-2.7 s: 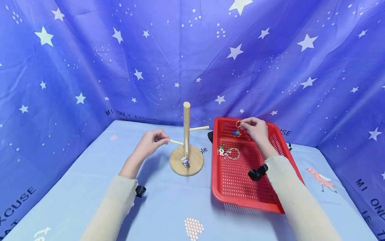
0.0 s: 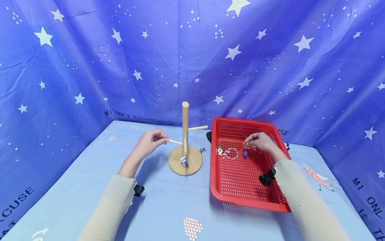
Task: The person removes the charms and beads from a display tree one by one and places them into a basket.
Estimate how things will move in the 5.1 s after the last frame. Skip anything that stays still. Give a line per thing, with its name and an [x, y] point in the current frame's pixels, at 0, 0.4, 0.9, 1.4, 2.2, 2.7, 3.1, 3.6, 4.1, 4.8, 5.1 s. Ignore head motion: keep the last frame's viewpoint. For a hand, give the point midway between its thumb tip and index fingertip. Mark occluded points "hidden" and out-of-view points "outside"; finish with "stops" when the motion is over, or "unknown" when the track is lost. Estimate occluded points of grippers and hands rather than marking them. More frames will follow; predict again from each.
right hand: [250, 144] [250, 143] [251, 141] [252, 137] [246, 136] [246, 135] [241, 135] [234, 137] [231, 139] [223, 143] [219, 144]

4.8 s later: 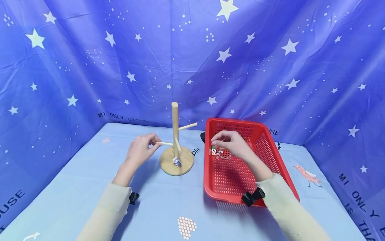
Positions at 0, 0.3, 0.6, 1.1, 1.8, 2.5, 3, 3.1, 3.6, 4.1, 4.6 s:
left hand: [164, 144] [163, 145] [164, 146] [165, 147] [163, 120] [168, 105] stops
right hand: [215, 142] [212, 144] [209, 146] [201, 151] [190, 157] [176, 162] [172, 162] [171, 161] [173, 158] [175, 155] [172, 152]

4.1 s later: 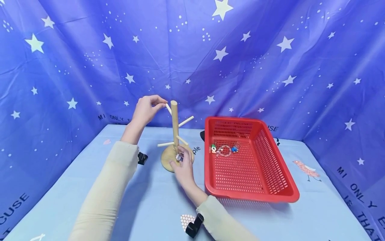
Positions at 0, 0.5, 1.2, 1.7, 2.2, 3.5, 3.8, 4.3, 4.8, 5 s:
white and lavender figurine keychain: [179, 157] [178, 156] [175, 155] [170, 157] [164, 159] [162, 165] [160, 168] [160, 169] [162, 167] [165, 165]
right hand: [176, 154] [172, 151] [170, 149] [169, 149] [165, 149] [163, 155] [164, 157] [164, 157] [166, 154] [168, 152]

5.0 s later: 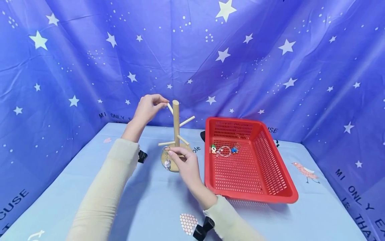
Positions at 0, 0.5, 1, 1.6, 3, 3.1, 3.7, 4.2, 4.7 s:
white and lavender figurine keychain: [167, 163] [176, 158] [185, 148] [200, 134] [216, 130] [216, 131] [222, 132] [228, 132] [237, 135]
right hand: [170, 151] [181, 143] [192, 133] [207, 119] [224, 116] [225, 117] [231, 119] [238, 119] [247, 123]

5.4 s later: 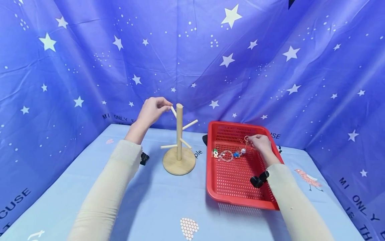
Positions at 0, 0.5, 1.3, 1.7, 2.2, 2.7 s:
right hand: [252, 139] [255, 142] [259, 128] [266, 123] [281, 120] unknown

